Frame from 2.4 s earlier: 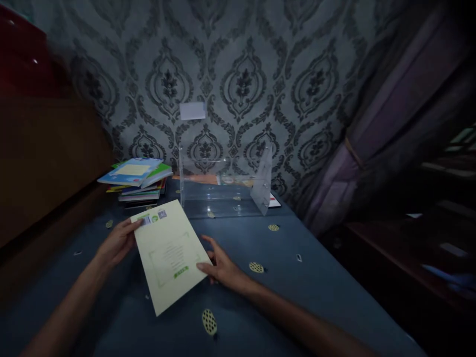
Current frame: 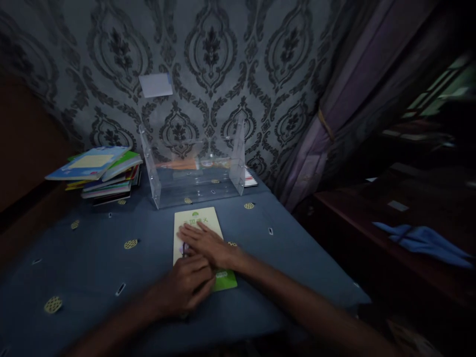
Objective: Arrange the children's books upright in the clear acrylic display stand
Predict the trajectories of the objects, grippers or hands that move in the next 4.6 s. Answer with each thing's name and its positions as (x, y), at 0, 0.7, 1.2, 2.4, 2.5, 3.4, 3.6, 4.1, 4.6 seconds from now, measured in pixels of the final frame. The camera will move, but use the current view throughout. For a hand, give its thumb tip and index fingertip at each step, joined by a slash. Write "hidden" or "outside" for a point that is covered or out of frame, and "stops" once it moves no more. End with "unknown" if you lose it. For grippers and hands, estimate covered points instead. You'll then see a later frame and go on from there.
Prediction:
cream and green paperback book: (201, 243) (200, 243) (205, 206) (209, 253) stops
left hand: (212, 275)/(213, 284) (184, 215)/(181, 207) (190, 189)/(189, 184) (200, 249)/(200, 227) (201, 229)/(197, 213) (211, 305)/(212, 263) (210, 301)/(213, 263) (210, 301)/(211, 259) (212, 232)/(218, 218)
right hand: (188, 251)/(178, 234) (204, 241)/(210, 219) (223, 199)/(215, 191) (209, 245)/(211, 224) (213, 272)/(214, 240) (207, 272)/(208, 237) (202, 235)/(205, 213) (212, 241)/(217, 219) (213, 244)/(217, 220)

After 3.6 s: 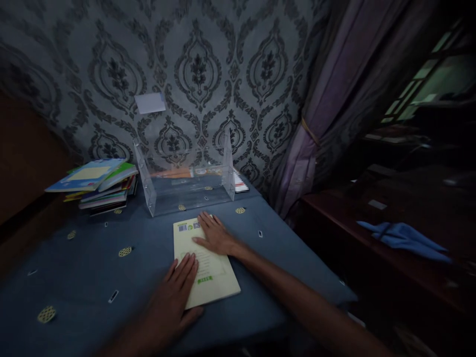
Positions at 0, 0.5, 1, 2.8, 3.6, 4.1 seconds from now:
cream and green paperback book: (202, 258) (201, 258) (202, 259) (200, 263) (190, 260) (205, 212)
left hand: (200, 304)/(201, 264) (200, 303)/(200, 261) (203, 236)/(209, 223) (190, 235)/(190, 220) (152, 249)/(176, 237) (185, 182)/(194, 188)
right hand: (193, 239)/(197, 219) (202, 245)/(209, 224) (203, 248)/(208, 224) (227, 312)/(222, 283) (217, 251)/(220, 253) (223, 197)/(215, 199)

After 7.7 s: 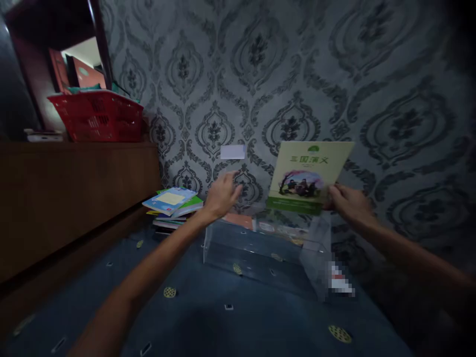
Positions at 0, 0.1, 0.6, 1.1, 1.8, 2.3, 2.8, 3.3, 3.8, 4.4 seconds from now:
blue fairy tale book: (171, 199) (171, 199) (170, 199) (156, 261) outside outside outside outside outside outside
left hand: (240, 184)/(237, 173) (212, 188)/(208, 177) (158, 210)/(167, 206) (157, 306)/(173, 279) (224, 337)/(229, 303) (223, 331)/(227, 296) (252, 334)/(249, 291) outside outside (224, 307)/(232, 295)
right hand: (329, 188)/(320, 194) (331, 191)/(322, 190) (281, 235)/(274, 229) (170, 259)/(170, 253) (253, 344)/(248, 316) (240, 304)/(237, 281) (267, 286)/(257, 272) (258, 293)/(252, 279) outside/(266, 348) outside

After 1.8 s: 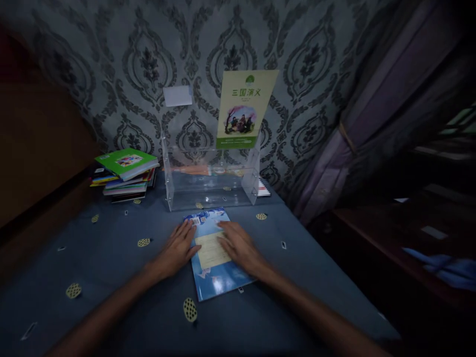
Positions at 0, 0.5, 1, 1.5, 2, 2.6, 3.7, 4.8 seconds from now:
blue fairy tale book: (216, 250) (219, 250) (222, 250) (222, 247) (214, 248) (213, 264) (225, 231) (224, 254)
left hand: (197, 247)/(197, 227) (196, 244)/(195, 224) (216, 237)/(211, 215) (256, 318)/(272, 282) (239, 267)/(238, 266) (195, 231)/(199, 222) (204, 232)/(206, 224) (195, 230)/(201, 218)
right hand: (216, 240)/(211, 228) (205, 224)/(201, 212) (222, 206)/(215, 201) (216, 213)/(212, 207) (229, 261)/(225, 239) (229, 320)/(227, 273) (244, 219)/(241, 214) (196, 236)/(197, 217)

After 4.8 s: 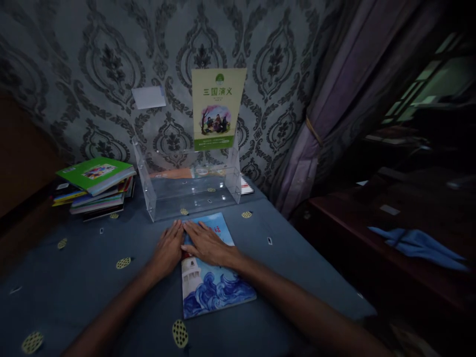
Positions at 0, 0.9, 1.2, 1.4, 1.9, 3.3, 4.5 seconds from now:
left hand: (181, 238)/(186, 225) (216, 247)/(215, 224) (237, 290)/(244, 254) (243, 325)/(259, 289) (238, 313)/(243, 275) (193, 231)/(195, 218) (189, 242)/(188, 233)
right hand: (181, 247)/(181, 225) (222, 215)/(214, 209) (219, 219)/(213, 211) (218, 220)/(213, 211) (213, 233)/(211, 217) (213, 251)/(215, 230) (224, 278)/(227, 245)

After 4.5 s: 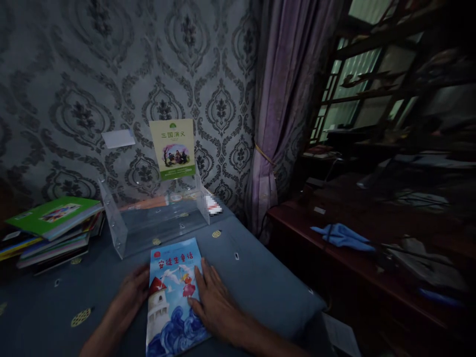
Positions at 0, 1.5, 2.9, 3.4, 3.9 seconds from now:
blue fairy tale book: (177, 294) (187, 284) (188, 326) (182, 241) (176, 156)
left hand: (158, 272)/(157, 263) (157, 298)/(170, 283) outside/(185, 351) unknown
right hand: (191, 303)/(195, 268) (190, 269)/(175, 268) outside/(201, 333) unknown

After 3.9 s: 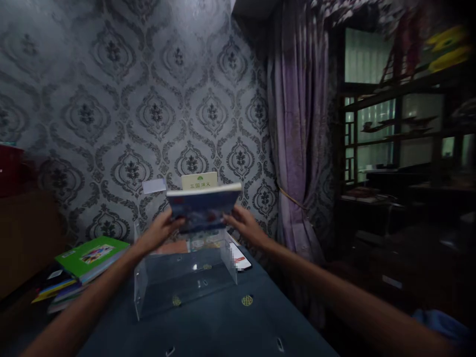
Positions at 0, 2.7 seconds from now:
blue fairy tale book: (203, 208) (194, 200)
left hand: (186, 221)/(187, 214) (85, 292)/(94, 260)
right hand: (222, 216)/(219, 213) (213, 234)/(211, 228)

